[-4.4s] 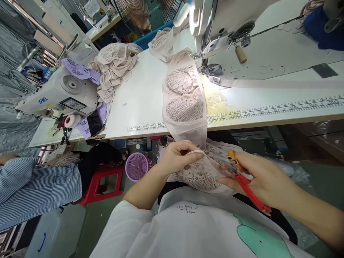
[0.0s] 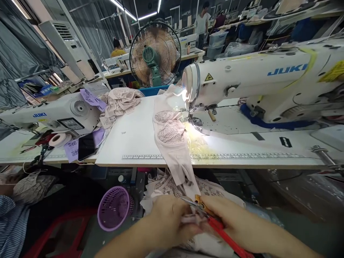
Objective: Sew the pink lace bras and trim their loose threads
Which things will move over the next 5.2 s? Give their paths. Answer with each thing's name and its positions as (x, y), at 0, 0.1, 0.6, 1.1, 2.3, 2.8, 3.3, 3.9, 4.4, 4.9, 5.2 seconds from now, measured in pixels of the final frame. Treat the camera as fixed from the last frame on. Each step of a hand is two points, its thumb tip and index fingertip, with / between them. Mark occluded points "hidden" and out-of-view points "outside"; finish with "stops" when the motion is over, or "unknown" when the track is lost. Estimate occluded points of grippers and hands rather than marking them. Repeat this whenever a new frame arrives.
red and yellow handled scissors: hidden (219, 222) (220, 196) (214, 192) hidden hidden (221, 223) (218, 218) (233, 208) (251, 196) (222, 202)
pink lace bra: (196, 237) (190, 233) (195, 214) (207, 212) (202, 205) (202, 206) (204, 205) (203, 204) (208, 206) (204, 214) (202, 215)
left hand: (203, 235)/(194, 216) (183, 220)/(178, 218) (174, 200)/(174, 198) (205, 199)/(194, 201) (196, 190)/(189, 195) (198, 191)/(189, 198) (195, 191)/(188, 198) (196, 193)/(189, 199) (197, 201)/(190, 200) (201, 210)/(194, 210) (205, 209)/(195, 205)

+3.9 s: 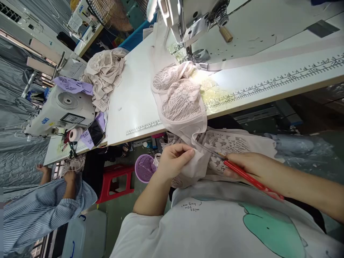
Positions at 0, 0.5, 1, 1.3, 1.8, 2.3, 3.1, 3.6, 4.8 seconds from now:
red and yellow handled scissors: (230, 165) (247, 154) (275, 137) (230, 152) (286, 135) (241, 156) (269, 147) (296, 138) (263, 167)
pink lace bra: (209, 158) (213, 159) (210, 167) (207, 169) (217, 160) (212, 167) (198, 170) (224, 171) (213, 172)
left hand: (198, 150)/(195, 155) (199, 158)/(195, 157) (205, 166)/(199, 165) (209, 164)/(200, 160) (187, 155)/(191, 156) (202, 162)/(203, 163) (173, 159)/(180, 149) (220, 158)/(214, 124) (222, 152)/(207, 155)

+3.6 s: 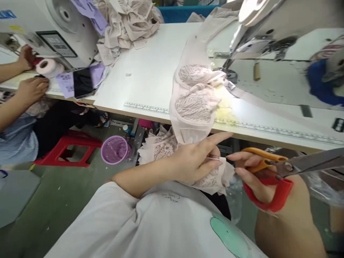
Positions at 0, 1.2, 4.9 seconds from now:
red and yellow handled scissors: (282, 171) (236, 183) (240, 152)
pink lace bra: (212, 176) (201, 173) (193, 154)
pink lace bra: (195, 92) (195, 92) (190, 155)
left hand: (221, 164)/(233, 134) (219, 160)/(202, 158) unknown
right hand: (233, 168)/(245, 170) (229, 192)/(238, 193) (220, 147)/(225, 149)

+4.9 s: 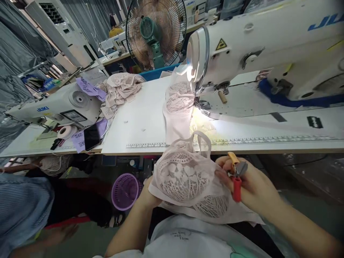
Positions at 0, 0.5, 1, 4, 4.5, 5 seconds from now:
red and yellow handled scissors: (236, 174) hidden hidden (231, 192) (224, 193) (218, 194)
pink lace bra: (196, 185) (189, 191) (191, 206) hidden hidden hidden
pink lace bra: (196, 185) (189, 191) (191, 203) (211, 195) (209, 197) (201, 201)

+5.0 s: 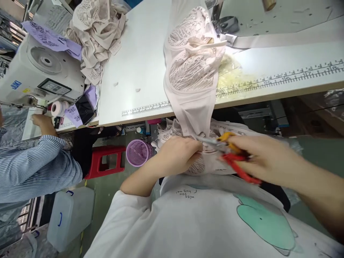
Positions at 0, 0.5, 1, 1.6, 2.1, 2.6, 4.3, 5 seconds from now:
red and yellow handled scissors: (228, 150) (235, 157) (284, 151) (297, 126) (299, 134) (303, 126) (259, 157) (269, 140)
pink lace bra: (207, 161) (200, 159) (227, 162) (238, 161) (235, 163) (241, 162) (215, 163) (216, 161)
left hand: (198, 152)/(199, 155) (172, 145)/(178, 144) (226, 149)/(235, 124) (250, 144)/(243, 133) (245, 146)/(233, 145) (246, 145)/(236, 144) (242, 146)/(220, 142) (227, 142)/(214, 142)
right hand: (226, 157)/(246, 158) (229, 160)/(251, 164) (253, 153)/(265, 150) (246, 141)/(257, 132) (254, 143)/(262, 137) (253, 139)/(263, 134) (245, 163)/(266, 168) (238, 152)/(240, 139)

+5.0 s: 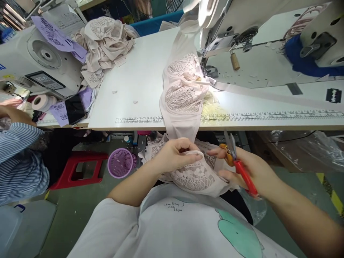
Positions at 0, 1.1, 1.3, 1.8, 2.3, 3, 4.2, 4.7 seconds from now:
red and yellow handled scissors: (236, 162) (227, 169) (227, 169) (231, 167) (233, 163) (232, 158) (260, 176) (256, 171)
left hand: (208, 160)/(197, 158) (197, 159)/(189, 159) (196, 156)/(189, 157) (199, 154)/(191, 155) (203, 156)/(195, 154) (216, 157)/(205, 159) (225, 169)/(207, 167) (219, 167)/(202, 164)
right hand: (215, 169)/(216, 158) (209, 167)/(212, 166) (210, 168)/(212, 167) (214, 168)/(215, 163) (210, 164)/(214, 163) (204, 161)/(212, 160) (241, 183)/(278, 182) (241, 177)/(265, 176)

